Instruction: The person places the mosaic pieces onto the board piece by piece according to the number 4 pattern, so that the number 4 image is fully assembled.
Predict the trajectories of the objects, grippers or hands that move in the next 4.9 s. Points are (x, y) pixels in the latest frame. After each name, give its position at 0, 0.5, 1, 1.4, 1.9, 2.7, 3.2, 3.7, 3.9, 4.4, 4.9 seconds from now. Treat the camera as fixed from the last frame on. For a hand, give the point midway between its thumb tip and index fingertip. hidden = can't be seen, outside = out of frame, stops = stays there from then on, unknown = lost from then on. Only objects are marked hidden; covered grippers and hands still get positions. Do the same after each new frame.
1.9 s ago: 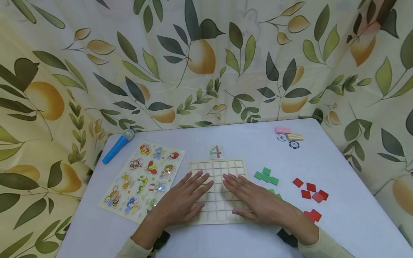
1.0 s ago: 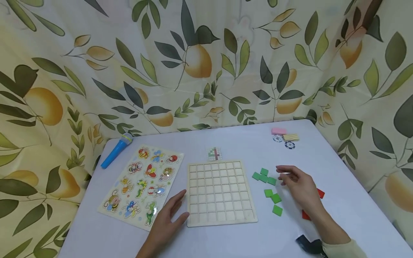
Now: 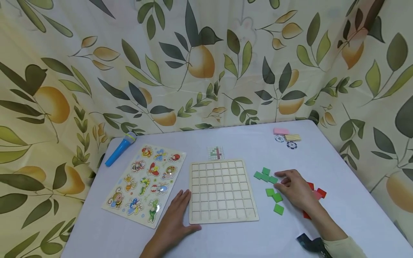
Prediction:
sea-green square tile: (273, 180) (273, 179) (268, 176) (244, 168) (228, 164) (223, 164) stops
right hand: (282, 180) (282, 181) (276, 177) (254, 170) (236, 164) (231, 164) (246, 154) (278, 169) (278, 172) (277, 176) (275, 179)

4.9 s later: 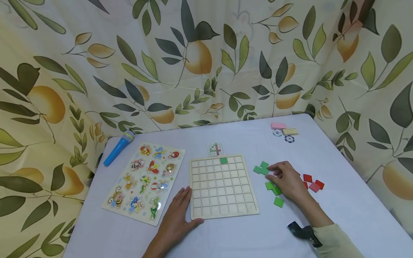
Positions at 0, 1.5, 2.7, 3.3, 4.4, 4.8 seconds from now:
sea-green square tile: (265, 171) (224, 166) (217, 167) stops
right hand: (274, 173) (232, 167) (225, 167) (271, 165) (286, 188) (285, 189)

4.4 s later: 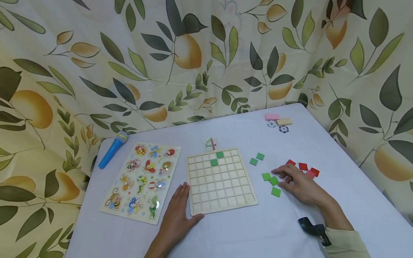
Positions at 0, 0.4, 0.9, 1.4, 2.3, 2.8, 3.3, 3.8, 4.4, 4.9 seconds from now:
bright green square tile: (274, 181) (274, 181) (271, 178) (262, 171) (217, 169) (208, 169) stops
right hand: (282, 178) (281, 180) (279, 179) (270, 173) (226, 169) (217, 169) (216, 171) (240, 165) (282, 180) (281, 189)

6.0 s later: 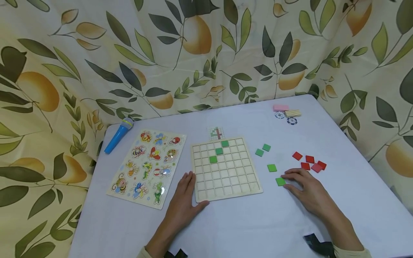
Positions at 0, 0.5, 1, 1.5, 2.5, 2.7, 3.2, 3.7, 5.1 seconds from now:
bright green square tile: (281, 181) (268, 170) (227, 163) (211, 167) (205, 168) stops
right hand: (289, 181) (277, 171) (237, 164) (218, 168) (213, 169) (213, 170) (229, 160) (281, 146) (277, 151)

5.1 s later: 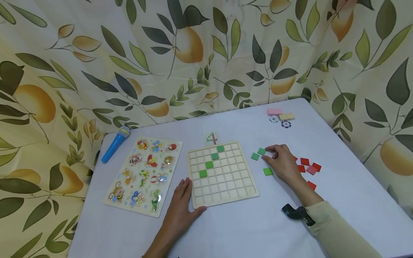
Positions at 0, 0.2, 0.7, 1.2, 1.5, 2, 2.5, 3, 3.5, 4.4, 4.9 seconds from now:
sea-green square tile: (261, 151) (261, 151) (254, 153) (231, 170) (216, 178) (204, 182) stops
right hand: (272, 154) (272, 153) (264, 154) (241, 170) (225, 178) (214, 182) (213, 182) (226, 173) (273, 166) (276, 172) (276, 172)

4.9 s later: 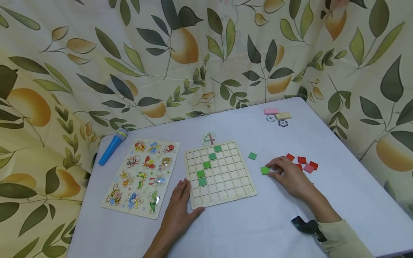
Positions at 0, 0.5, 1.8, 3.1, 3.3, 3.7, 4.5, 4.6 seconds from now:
bright green square tile: (265, 171) (249, 166) (210, 180) stops
sea-green square tile: (252, 156) (252, 156) (252, 156) (252, 156) (252, 156) (254, 154) (224, 170) (221, 174)
right hand: (274, 171) (258, 169) (219, 181) (263, 156) (262, 157) (263, 157) (234, 172) (232, 175)

